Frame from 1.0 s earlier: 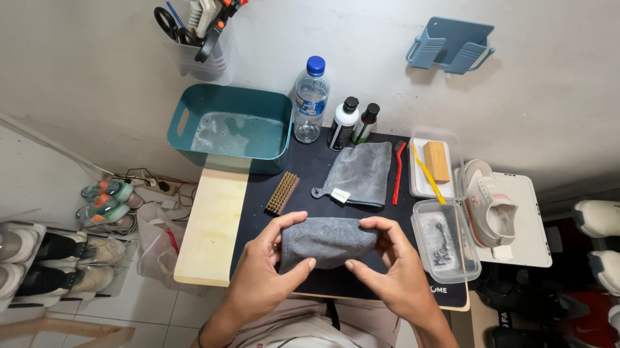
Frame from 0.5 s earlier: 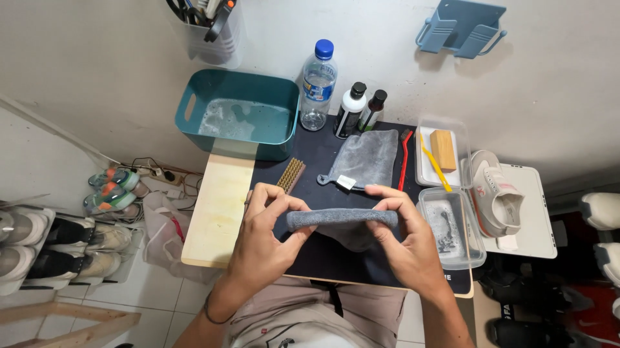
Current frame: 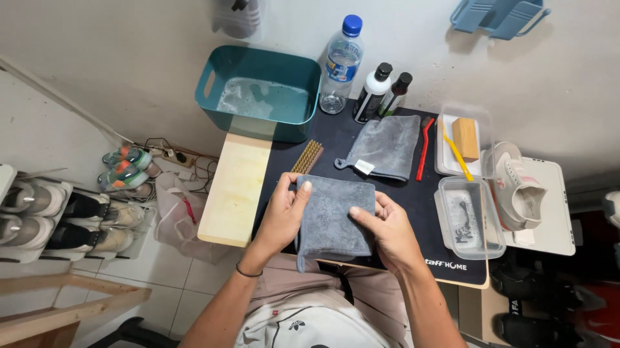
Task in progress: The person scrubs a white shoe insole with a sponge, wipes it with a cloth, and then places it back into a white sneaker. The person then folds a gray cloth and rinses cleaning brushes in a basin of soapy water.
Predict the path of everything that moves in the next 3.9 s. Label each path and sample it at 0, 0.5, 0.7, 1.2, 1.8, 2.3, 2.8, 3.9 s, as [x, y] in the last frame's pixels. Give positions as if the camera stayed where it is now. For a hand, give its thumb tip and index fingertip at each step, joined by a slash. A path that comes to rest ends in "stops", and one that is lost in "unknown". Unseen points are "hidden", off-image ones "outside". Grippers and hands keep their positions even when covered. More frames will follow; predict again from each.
gray folded cloth: [336, 217] [320, 229] [323, 230] [329, 229] stops
dark wooden brush with yellow bristles: [307, 159] [307, 159] [307, 159] [307, 159] [317, 150] [301, 143] [288, 140] [313, 172]
light wooden brush with blue bristles: [465, 138] [465, 138] [465, 138] [465, 138] [473, 127] [467, 128] [472, 125] [467, 130]
teal plastic basin: [260, 93] [260, 93] [260, 93] [260, 93] [260, 93] [260, 93] [259, 86] [290, 120]
left hand: [305, 185]/[306, 185] [295, 220]/[290, 207] [300, 209]/[295, 190] [312, 183]/[293, 167] [314, 166]/[301, 152] [288, 139]/[280, 133] [304, 121]/[281, 104] [330, 167]/[321, 157]
right hand: [349, 209]/[354, 193] [344, 223]/[344, 201] [350, 219]/[354, 195] [477, 155]/[473, 148] [470, 129]/[484, 126] [467, 132]/[476, 131] [462, 133]/[481, 130] [465, 135]/[472, 144]

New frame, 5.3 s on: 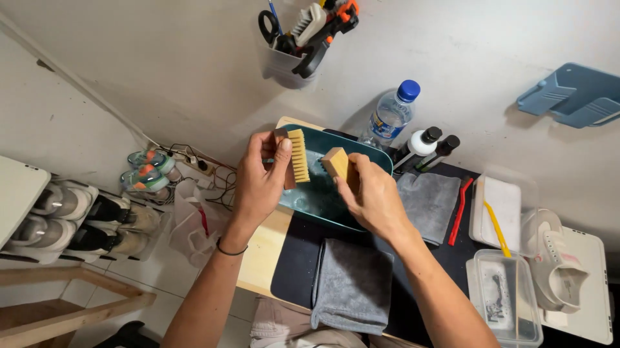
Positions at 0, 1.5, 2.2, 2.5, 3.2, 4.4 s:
dark wooden brush with yellow bristles: [293, 158] [301, 157] [304, 165] [310, 165] [329, 170] [428, 288]
light wooden brush with blue bristles: [338, 167] [335, 166] [341, 163] [339, 163] [360, 165] [448, 291]
left hand: [288, 140]/[281, 142] [298, 150]/[289, 132] [303, 153]/[292, 141] [310, 152]/[300, 139] [319, 147]/[329, 145] [421, 273]/[418, 265]
right hand: [339, 182]/[350, 161] [342, 175]/[342, 142] [339, 165]/[341, 129] [343, 168]/[352, 139] [368, 157]/[354, 155] [464, 293]/[456, 289]

